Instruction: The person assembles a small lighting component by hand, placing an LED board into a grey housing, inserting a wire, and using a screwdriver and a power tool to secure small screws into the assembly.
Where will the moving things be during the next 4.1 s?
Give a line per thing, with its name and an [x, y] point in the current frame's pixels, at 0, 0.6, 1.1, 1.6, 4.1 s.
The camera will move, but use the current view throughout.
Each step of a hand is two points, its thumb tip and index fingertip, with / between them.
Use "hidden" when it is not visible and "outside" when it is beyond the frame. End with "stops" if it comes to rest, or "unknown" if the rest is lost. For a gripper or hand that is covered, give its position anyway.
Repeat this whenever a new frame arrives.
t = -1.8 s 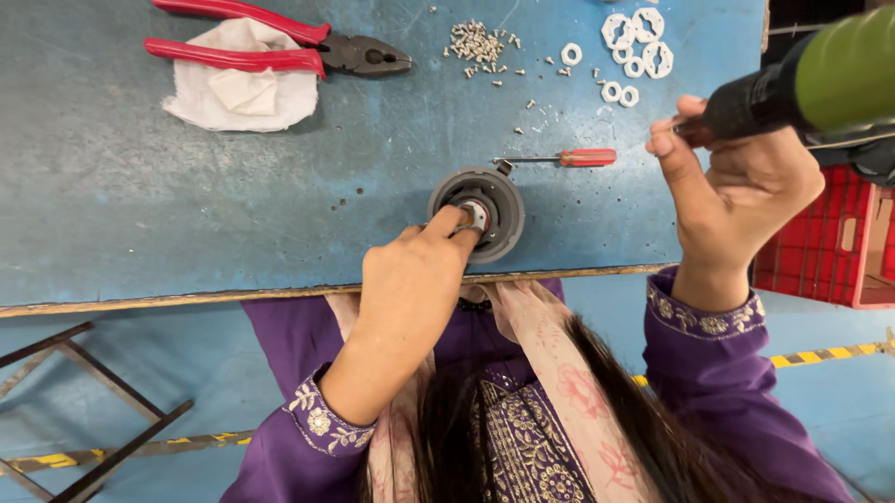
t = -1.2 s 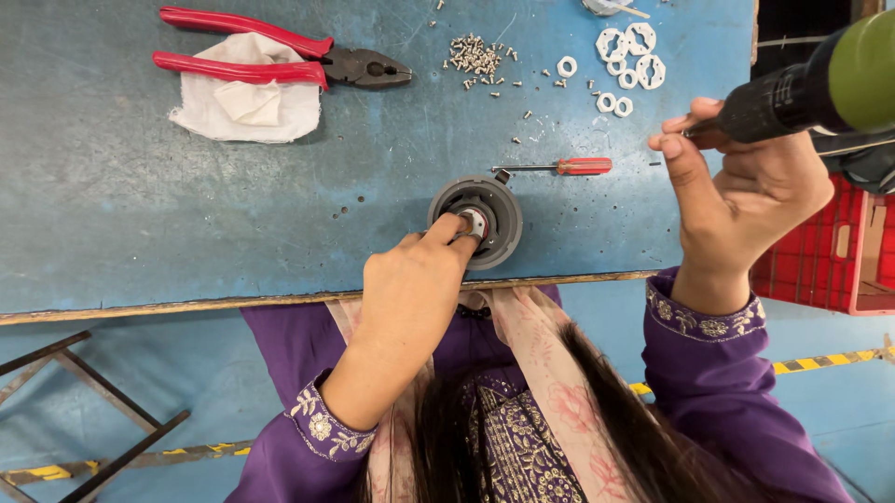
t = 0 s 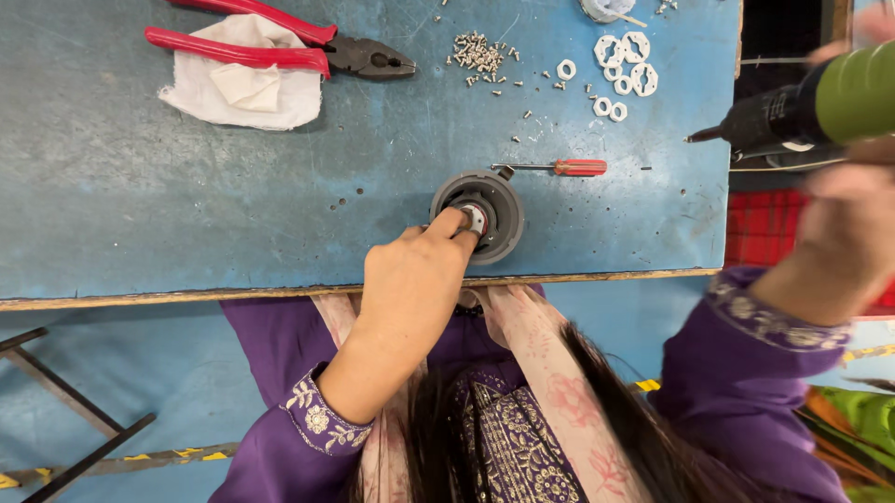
green and black electric screwdriver: [828, 102] [725, 157] [614, 196] [605, 192] hidden
small silver screw: [688, 140] [588, 183] hidden hidden hidden
left hand: [451, 252]/[463, 236] [452, 249]/[458, 239] [456, 248]/[458, 247] [458, 247]/[457, 247] [467, 272]/[474, 193]
right hand: [717, 156]/[748, 122] [795, 243]/[753, 181] [779, 297]/[656, 185] [758, 274]/[643, 171] unknown

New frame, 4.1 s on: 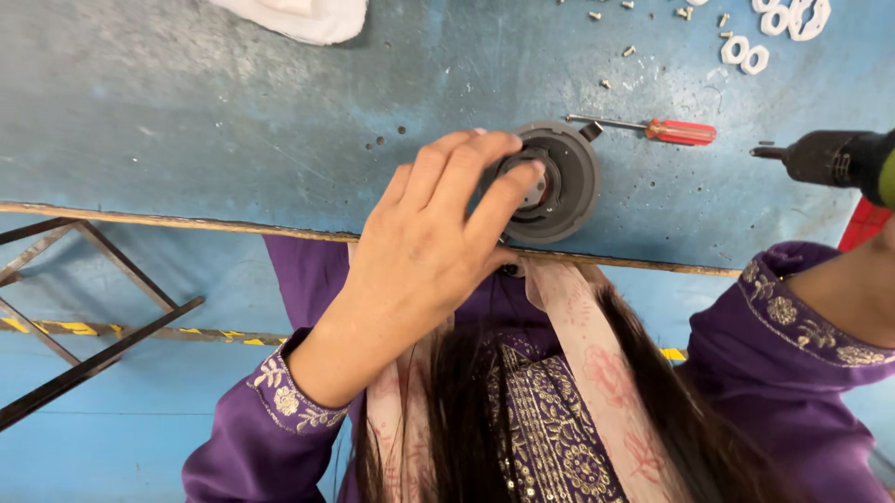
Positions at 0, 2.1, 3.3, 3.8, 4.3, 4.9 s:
grey round lamp housing with LED board and wire: [547, 183] [536, 205] stops
green and black electric screwdriver: hidden outside outside outside outside [826, 53]
left hand: [504, 259]/[528, 164] [552, 118]/[555, 93] unknown

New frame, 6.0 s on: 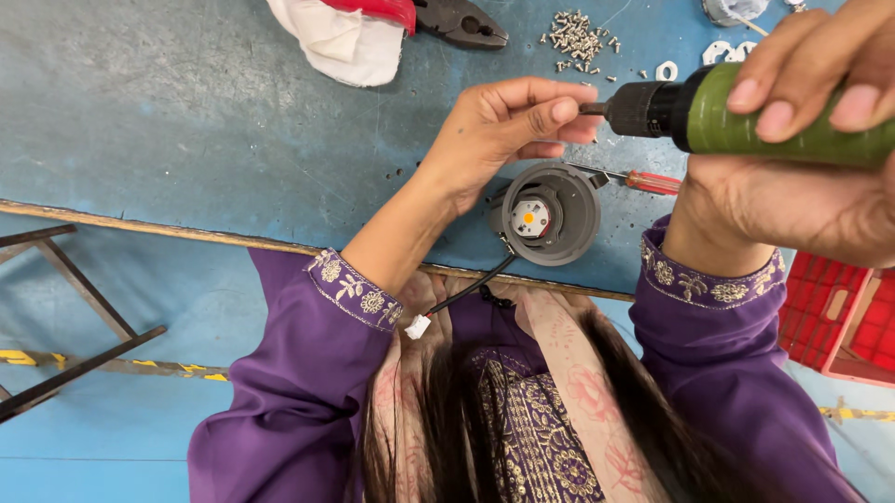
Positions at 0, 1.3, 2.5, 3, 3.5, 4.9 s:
grey round lamp housing with LED board and wire: [548, 212] [548, 212] [535, 212] [527, 213] [516, 215] [506, 215]
green and black electric screwdriver: [762, 112] [748, 150] [751, 202] [732, 185] [727, 190] [703, 163]
small silver screw: [576, 109] [582, 144] [576, 194] [560, 191] [546, 202] [537, 186]
left hand: [564, 106]/[587, 93] [524, 205]/[507, 92] [494, 248]/[546, 157] [520, 274]/[517, 228] [489, 234]/[490, 226] [480, 248]/[484, 231]
right hand: outside/[860, 119] outside/[849, 178] [872, 270]/[815, 234] [805, 261]/[833, 161] [774, 279]/[777, 176] [732, 261]/[690, 220]

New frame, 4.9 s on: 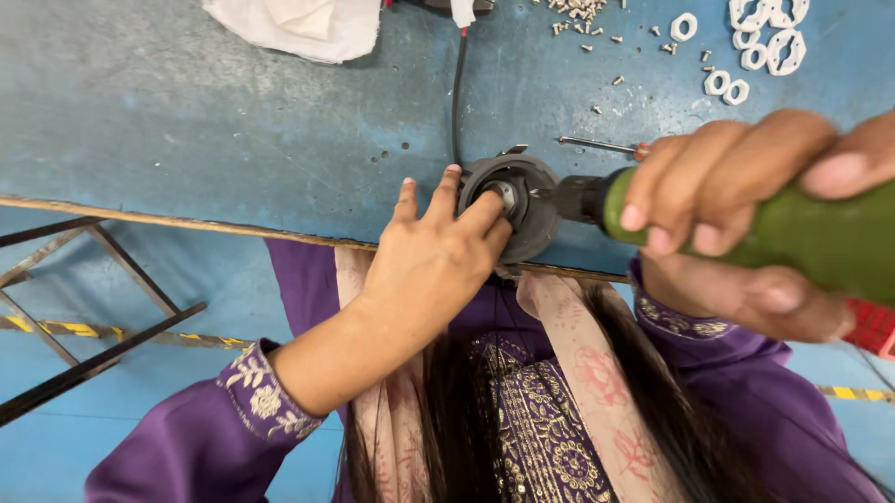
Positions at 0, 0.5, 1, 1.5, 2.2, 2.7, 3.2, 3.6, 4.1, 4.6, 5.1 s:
green and black electric screwdriver: [727, 219] [793, 188] [861, 128] [843, 140] [815, 157] hidden hidden hidden hidden hidden hidden
small red-handled screwdriver: [636, 151] [636, 151] [636, 151] [636, 151] [636, 151] [636, 151] [636, 151] [636, 151] [636, 151] [643, 160] [693, 199]
left hand: [483, 241]/[489, 222] [489, 241]/[506, 209] [501, 253]/[490, 163] [506, 240]/[472, 168] [504, 239]/[456, 171] [503, 248]/[461, 168] [503, 255]/[461, 168] [498, 239]/[455, 173] [499, 238]/[454, 169] [491, 259]/[485, 212] [467, 224]/[457, 224]
right hand: [770, 298]/[721, 239] outside/[889, 177] outside [756, 193]/[749, 177] [517, 255]/[507, 207] [504, 257]/[508, 204] [502, 262]/[490, 205] [504, 265]/[484, 219] [501, 264]/[491, 223] [637, 191]/[650, 146] [686, 216]/[725, 205]

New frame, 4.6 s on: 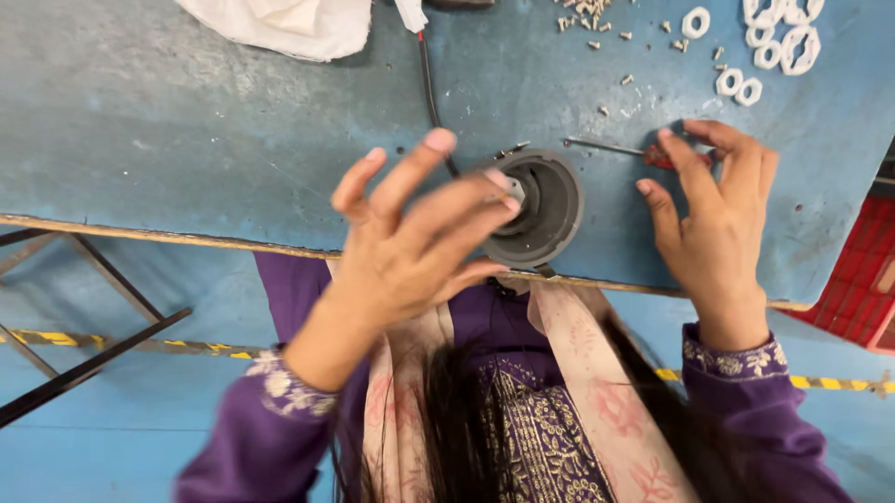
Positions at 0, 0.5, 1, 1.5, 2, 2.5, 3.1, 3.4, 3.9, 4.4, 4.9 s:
grey round lamp housing with LED board and wire: [531, 207] [529, 209] [532, 202] [523, 215] [520, 210] [520, 212] [516, 209] [517, 211] [518, 217] stops
small red-handled screwdriver: [654, 155] [706, 196] [637, 225] [589, 236] [599, 237] [579, 251] [582, 229] [594, 218] [585, 248] [603, 237] [591, 235]
left hand: [503, 256]/[502, 207] [477, 219]/[466, 220] [490, 245]/[488, 234] [490, 262]/[497, 227] [490, 258]/[492, 227] [491, 256]/[488, 236] [489, 256]/[483, 237] stops
right hand: [648, 187]/[664, 141] [699, 213]/[739, 201] [633, 241]/[678, 209] [563, 236]/[606, 219] [582, 251]/[625, 224] [558, 264]/[597, 239] [575, 238]/[603, 217] [597, 223]/[629, 209] [565, 255]/[592, 234] [595, 256]/[624, 231] [575, 249]/[599, 223]

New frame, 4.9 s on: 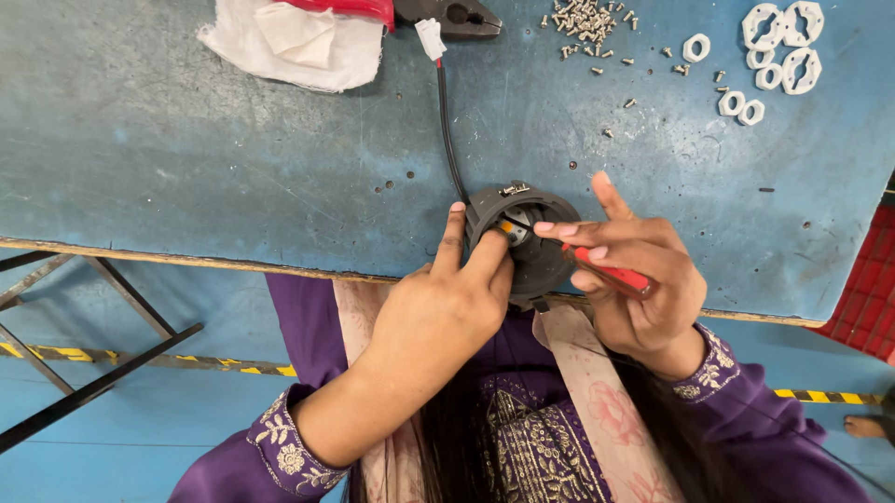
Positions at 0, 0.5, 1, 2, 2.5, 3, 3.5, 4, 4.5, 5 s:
small red-handled screwdriver: [590, 260] [544, 262] [568, 227] [610, 248] [600, 250] [608, 243] [607, 245] [589, 236] [576, 243] [548, 209]
left hand: [484, 276]/[482, 258] [485, 275]/[488, 255] [484, 270]/[484, 251] [489, 276]/[491, 243] [490, 285]/[495, 248] [490, 286]/[494, 247] [487, 291]/[492, 248] [494, 289]/[498, 254] [491, 287]/[504, 243] [497, 282]/[515, 237]
right hand: [573, 274]/[598, 249] [521, 259]/[530, 237] [540, 248]/[562, 215] [593, 264]/[614, 228] [577, 262]/[602, 229] [587, 258]/[615, 228] [589, 260]/[616, 232] [563, 244]/[595, 221] [546, 246]/[570, 223] [506, 222]/[529, 188]

